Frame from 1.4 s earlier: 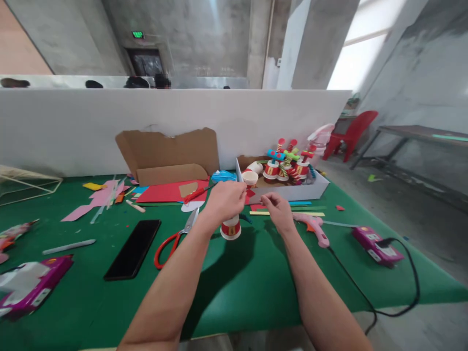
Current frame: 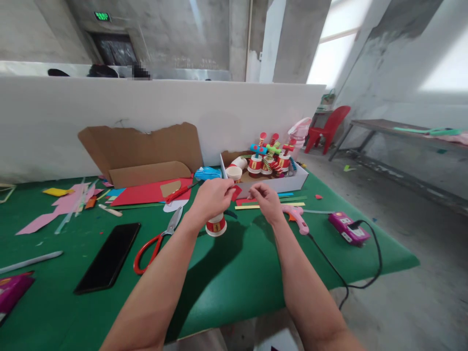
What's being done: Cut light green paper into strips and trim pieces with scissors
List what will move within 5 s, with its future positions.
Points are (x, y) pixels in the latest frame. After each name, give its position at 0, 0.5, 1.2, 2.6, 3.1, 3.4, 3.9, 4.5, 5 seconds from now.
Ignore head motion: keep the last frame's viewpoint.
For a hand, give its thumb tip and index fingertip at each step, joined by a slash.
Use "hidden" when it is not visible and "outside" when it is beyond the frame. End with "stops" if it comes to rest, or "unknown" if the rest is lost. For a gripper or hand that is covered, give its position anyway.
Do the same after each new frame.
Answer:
left hand: (233, 188)/(230, 197) (229, 184)/(223, 193) (233, 192)/(233, 195) (235, 193)/(234, 197) (232, 184)/(234, 188) (239, 185)/(238, 192) (240, 190)/(242, 195) (237, 190)/(231, 197) (236, 192)/(231, 199)
right hand: (249, 187)/(251, 192) (261, 180)/(260, 184) (237, 194)/(237, 195) (238, 197)/(243, 200) (243, 190)/(248, 191) (249, 187)/(243, 190) (238, 197)/(239, 198) (244, 190)/(241, 201) (238, 195)/(240, 201)

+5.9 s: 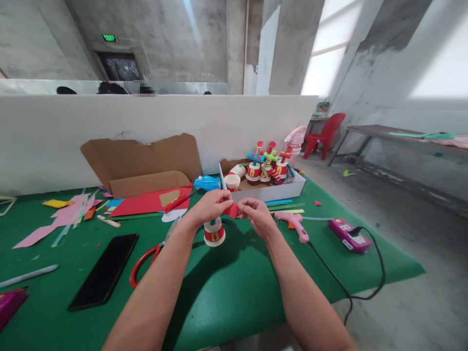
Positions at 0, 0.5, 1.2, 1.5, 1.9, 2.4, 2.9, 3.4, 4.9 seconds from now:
small red paper piece: (232, 211) (231, 211) (232, 210) (233, 210) (232, 211) (232, 211) (232, 211) (235, 208) (242, 199)
left hand: (232, 202)/(229, 208) (233, 202)/(229, 208) (233, 202)/(229, 209) (233, 202)/(230, 209) (234, 203)/(229, 209) (234, 202)/(229, 209) (236, 202)/(231, 209) (235, 197)/(226, 206) (231, 190)/(234, 191)
right hand: (237, 205)/(238, 208) (237, 206)/(237, 209) (236, 208)/(235, 207) (237, 205)/(236, 208) (236, 208)/(234, 209) (237, 208)/(233, 208) (236, 204)/(237, 208) (239, 200)/(240, 206) (246, 195)/(243, 198)

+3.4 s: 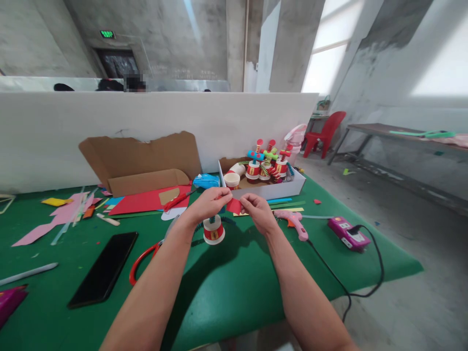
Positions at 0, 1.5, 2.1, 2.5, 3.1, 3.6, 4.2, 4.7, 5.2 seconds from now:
small red paper piece: (234, 206) (242, 197) (238, 199) (237, 198) (241, 196) (243, 197) (241, 198) (240, 197) (237, 206)
left hand: (234, 195)/(226, 204) (231, 188)/(233, 189) (234, 193)/(232, 198) (235, 194)/(232, 199) (240, 196)/(236, 196) (241, 195)/(239, 202) (236, 196)/(236, 199) (233, 191)/(239, 192) (155, 212)/(153, 219)
right hand: (239, 198)/(240, 204) (245, 193)/(243, 196) (250, 190)/(240, 197) (240, 198)/(240, 198) (244, 195)/(244, 196) (249, 191)/(243, 196) (245, 192)/(241, 199) (242, 197)/(241, 196) (239, 205)/(239, 204)

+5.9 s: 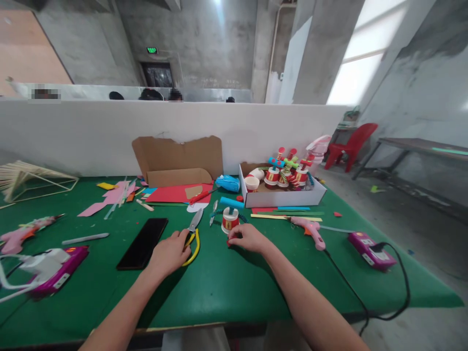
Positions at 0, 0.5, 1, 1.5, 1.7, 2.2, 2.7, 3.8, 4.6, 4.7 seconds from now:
small red paper piece: (231, 239) (231, 225) (231, 221) (241, 212) (238, 213) (237, 213) (236, 213) (261, 199) (255, 197) (255, 197)
scissors with red and yellow handles: (192, 237) (192, 237) (192, 237) (192, 237) (192, 237) (192, 237) (197, 234) (237, 210) (237, 220) (237, 220)
red and white paper cup craft with blue tube: (230, 218) (229, 206) (229, 201) (233, 202) (232, 201) stops
left hand: (186, 244)/(187, 236) (186, 244)/(188, 237) (186, 240)/(186, 232) (227, 203)/(228, 182) (225, 205)/(224, 185) (221, 205)/(222, 182) (194, 226)/(197, 219) (241, 208)/(239, 200) (233, 225)/(237, 218) (233, 225)/(237, 218)
right hand: (229, 242)/(228, 245) (230, 225)/(229, 226) (229, 219)/(230, 221) (241, 211)/(239, 213) (237, 213)/(235, 215) (237, 213)/(234, 214) (236, 215)/(234, 216) (261, 194)/(263, 198) (253, 198)/(255, 194) (252, 198)/(255, 194)

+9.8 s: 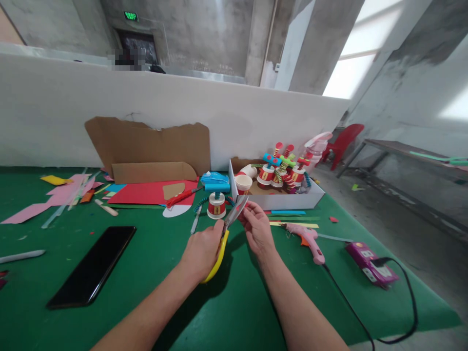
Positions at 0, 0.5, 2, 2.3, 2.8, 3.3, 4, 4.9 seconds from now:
small red paper piece: (245, 205) (247, 203) (248, 205) (248, 206) (248, 207) (233, 214) (225, 215) (247, 204)
scissors with red and yellow handles: (224, 233) (224, 232) (225, 235) (225, 235) (225, 235) (204, 217) (205, 218) (230, 232)
left hand: (218, 239)/(222, 232) (217, 239)/(221, 232) (218, 241)/(222, 237) (217, 240)/(222, 236) (216, 243)/(223, 239) (223, 219)/(218, 207) (221, 218)/(216, 206) (224, 239)/(228, 228)
right hand: (242, 207)/(245, 203) (244, 207)/(247, 202) (250, 203)/(252, 200) (249, 204)/(251, 200) (251, 203)/(254, 198) (229, 218)/(231, 207) (225, 216)/(228, 218) (247, 207)/(248, 206)

